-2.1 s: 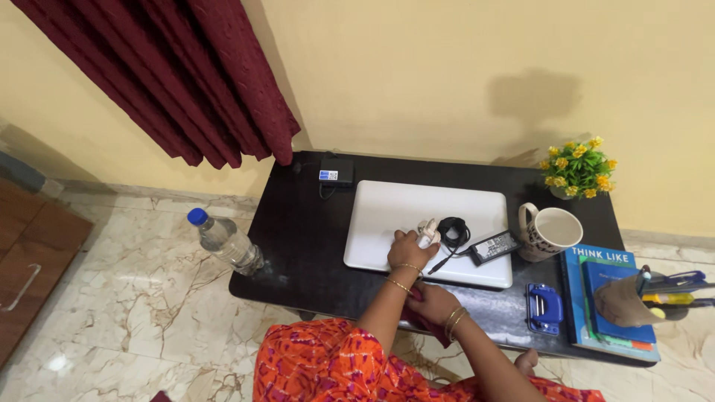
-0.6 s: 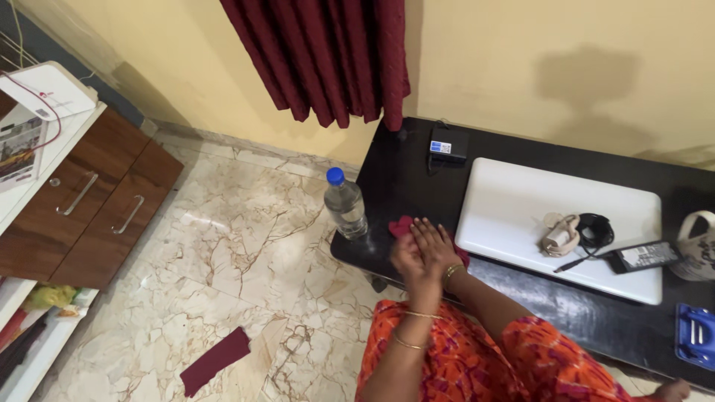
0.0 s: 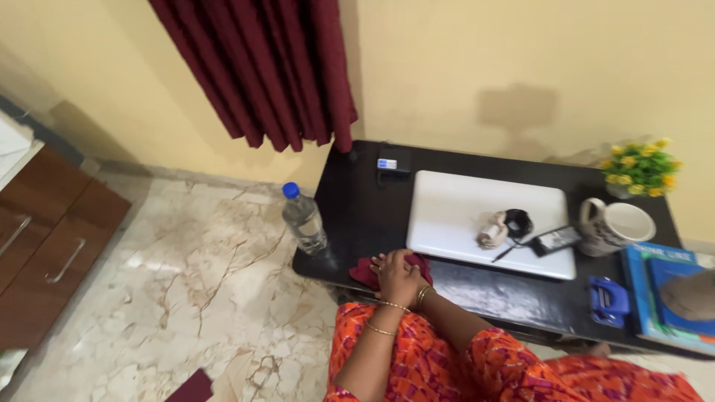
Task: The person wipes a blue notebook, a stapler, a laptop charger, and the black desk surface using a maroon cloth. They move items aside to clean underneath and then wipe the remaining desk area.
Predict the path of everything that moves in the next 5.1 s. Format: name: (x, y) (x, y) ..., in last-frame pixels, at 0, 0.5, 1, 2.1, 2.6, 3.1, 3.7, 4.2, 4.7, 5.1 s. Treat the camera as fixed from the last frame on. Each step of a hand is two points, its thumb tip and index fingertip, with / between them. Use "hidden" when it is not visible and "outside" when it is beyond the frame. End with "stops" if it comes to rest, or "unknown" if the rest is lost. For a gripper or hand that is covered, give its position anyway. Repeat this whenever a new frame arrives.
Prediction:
maroon wiping cloth: (374, 271) (491, 296) (506, 302) (536, 303) (580, 339) (531, 293) (527, 302) (507, 314) (516, 318) (484, 316)
clear water bottle with blue cap: (303, 220) (303, 220) (308, 223) (371, 261) (575, 301) (611, 297) (618, 302) (591, 296) stops
left hand: (412, 268)/(407, 255) (407, 277)/(405, 269) (337, 251)/(306, 243) (370, 232)/(365, 243) (623, 287)/(603, 284) (675, 284)/(639, 282) (659, 323)/(636, 271) (406, 298)/(394, 281) (393, 297)/(389, 281) (417, 295)/(402, 278)
right hand: (380, 295)/(374, 265) (462, 296)/(479, 268) (469, 299)/(492, 271) (470, 307)/(493, 279) (466, 307)/(482, 281) (462, 308)/(482, 277) (465, 310)/(484, 277) (466, 309)/(484, 277) (486, 303)/(495, 292) (478, 277)/(475, 269)

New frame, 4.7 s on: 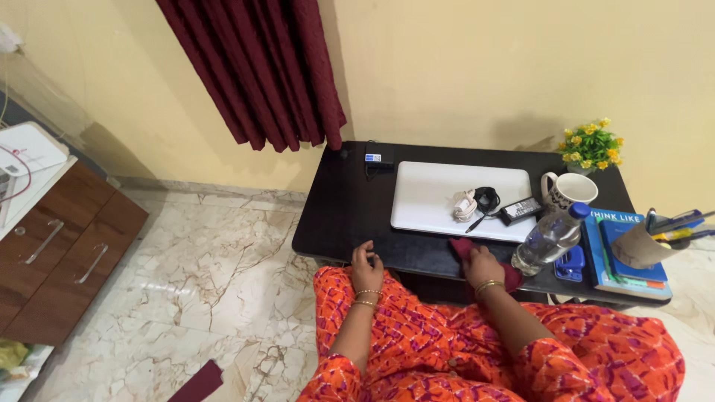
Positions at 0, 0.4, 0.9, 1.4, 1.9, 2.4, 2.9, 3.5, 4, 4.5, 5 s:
maroon wiping cloth: (475, 258) (440, 246) (386, 233) (371, 214) (379, 206) (379, 206) (379, 206) (379, 206) (379, 206) (372, 189) (386, 140)
black square adapter with blue label: (379, 156) (379, 156) (379, 156) (379, 156) (379, 156) (373, 161) (372, 159) (438, 188) (438, 184) stops
left hand: (376, 255)/(372, 241) (398, 254)/(385, 241) (386, 244)/(379, 243) (367, 216)/(351, 204) (378, 172)/(358, 156) (363, 171)/(357, 174) (367, 177)/(365, 175) (425, 203)/(422, 201) (423, 207)/(415, 202) (385, 230)/(382, 210) (390, 180)/(392, 165)
right hand: (462, 262)/(470, 254) (449, 234)/(447, 229) (421, 251)/(421, 234) (416, 257)/(412, 237) (417, 256)/(414, 238) (417, 260)/(413, 243) (416, 257)/(413, 240) (418, 258)/(416, 240) (420, 258)/(417, 241) (420, 257)/(417, 240) (419, 266)/(416, 246)

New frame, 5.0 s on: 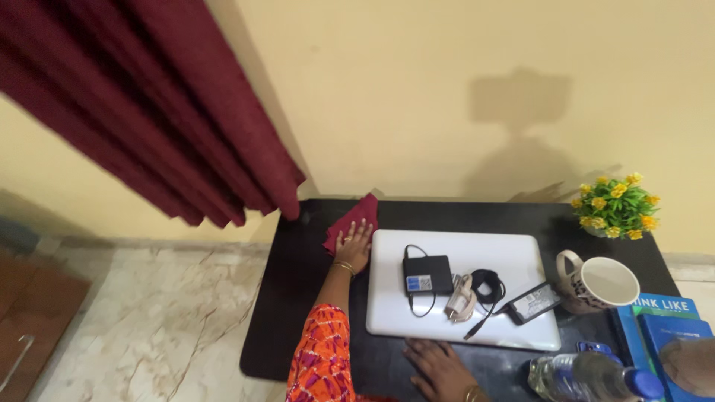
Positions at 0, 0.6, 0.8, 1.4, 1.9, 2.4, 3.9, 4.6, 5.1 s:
maroon wiping cloth: (354, 221) (420, 196) (454, 200) (360, 196) (275, 232) (268, 286) (301, 252) (290, 220) (342, 211)
left hand: (370, 245)/(371, 224) (451, 211)/(441, 199) (486, 224)/(478, 207) (394, 208)/(374, 190) (312, 229)/(294, 218) (311, 277)/(297, 261) (352, 257)/(340, 237) (332, 216)/(317, 203) (382, 229)/(376, 210)
right hand: (415, 380)/(408, 349) (415, 373)/(405, 354) (415, 371)/(405, 357) (414, 380)/(409, 348) (424, 378)/(415, 347) (420, 371)/(413, 341) (373, 370)/(357, 340) (375, 367)/(361, 346) (375, 370)/(360, 348)

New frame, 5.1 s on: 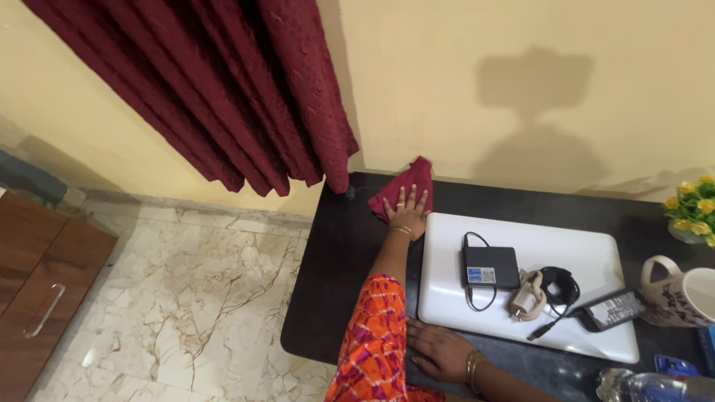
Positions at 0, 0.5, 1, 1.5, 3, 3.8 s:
maroon wiping cloth: (403, 190) (398, 207) (376, 244) (334, 299) (289, 311) (316, 228)
left hand: (428, 211)/(424, 190) (423, 231)/(420, 207) (407, 270)/(398, 245) (371, 320)/(357, 293) (322, 311)/(302, 295) (345, 232)/(329, 216)
right hand: (418, 361)/(403, 336) (415, 363)/(402, 338) (416, 365)/(399, 339) (420, 358)/(405, 333) (429, 361)/(425, 332) (432, 367)/(426, 337)

